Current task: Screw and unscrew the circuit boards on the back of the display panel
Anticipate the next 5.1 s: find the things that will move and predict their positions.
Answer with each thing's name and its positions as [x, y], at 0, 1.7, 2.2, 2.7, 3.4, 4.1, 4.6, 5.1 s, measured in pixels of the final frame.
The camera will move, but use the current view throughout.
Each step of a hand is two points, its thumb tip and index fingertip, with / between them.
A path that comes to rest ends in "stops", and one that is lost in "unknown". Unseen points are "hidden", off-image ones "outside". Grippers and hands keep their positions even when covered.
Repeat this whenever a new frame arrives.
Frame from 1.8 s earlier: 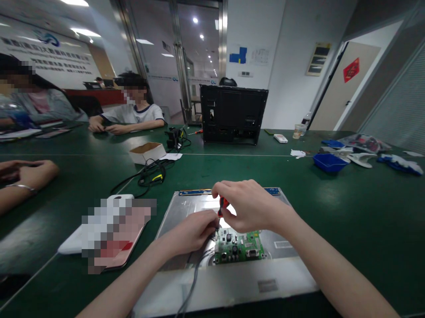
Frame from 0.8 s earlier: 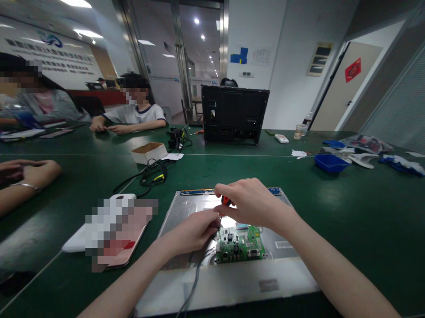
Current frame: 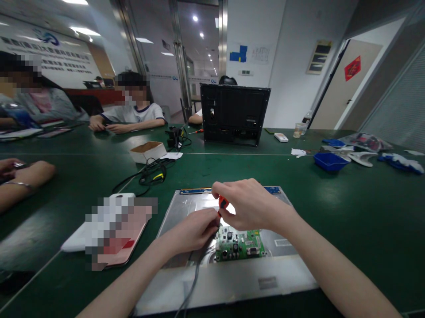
orange and black screwdriver: [222, 206] [223, 204] [221, 204] [222, 204] [221, 203] [228, 198] [240, 186] [274, 180]
left hand: [216, 227]/[217, 230] [217, 227]/[220, 228] [217, 228]/[219, 228] [215, 226]/[216, 231] [215, 227]/[220, 229] [214, 229]/[217, 228] [212, 218]/[214, 220] unknown
right hand: [221, 212]/[218, 202] [219, 202]/[217, 197] [220, 207]/[216, 200] [213, 208]/[217, 198] [221, 204]/[218, 198] [227, 197]/[225, 190] [237, 191]/[239, 183] [274, 183]/[273, 177]

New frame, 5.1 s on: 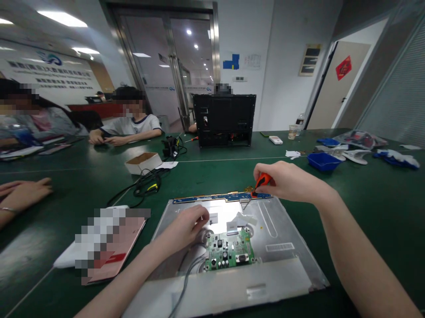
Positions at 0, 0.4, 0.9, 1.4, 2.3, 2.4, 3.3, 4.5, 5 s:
orange and black screwdriver: [260, 185] [272, 178] [267, 181] [265, 183] [264, 188] [264, 188] [255, 200] stops
right hand: [260, 189]/[259, 183] [271, 181]/[271, 176] [266, 185]/[266, 180] [265, 187]/[263, 182] [264, 193]/[262, 186] [263, 193]/[262, 186] [255, 207]/[251, 199] stops

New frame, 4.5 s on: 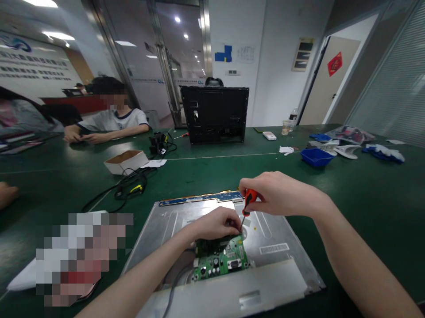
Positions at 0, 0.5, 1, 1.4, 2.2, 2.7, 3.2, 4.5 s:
right hand: [247, 209]/[244, 200] [249, 210]/[244, 201] [243, 210]/[244, 200] [249, 207]/[242, 204] [243, 209]/[241, 204] [241, 207]/[239, 202] [241, 209]/[237, 202] [248, 210]/[236, 205]

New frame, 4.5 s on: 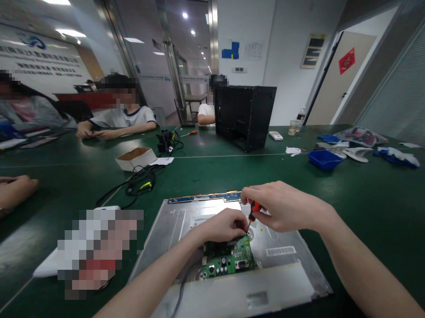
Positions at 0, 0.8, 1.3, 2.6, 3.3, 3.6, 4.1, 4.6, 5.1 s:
right hand: [257, 212]/[245, 207] [247, 212]/[244, 202] [248, 212]/[245, 204] [254, 211]/[249, 205] [249, 214]/[244, 208] [251, 216]/[248, 209] stops

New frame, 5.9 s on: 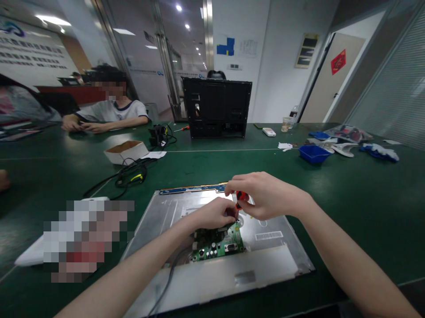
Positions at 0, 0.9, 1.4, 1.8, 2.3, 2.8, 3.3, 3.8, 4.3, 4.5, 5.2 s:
right hand: [240, 204]/[229, 200] [234, 202]/[235, 195] [233, 196]/[238, 193] [235, 195]/[238, 191] [235, 199]/[236, 192] [235, 199]/[238, 192] [236, 200]/[239, 194] [239, 200]/[237, 194] [234, 199]/[240, 192] [231, 193]/[245, 189] [233, 198]/[241, 192]

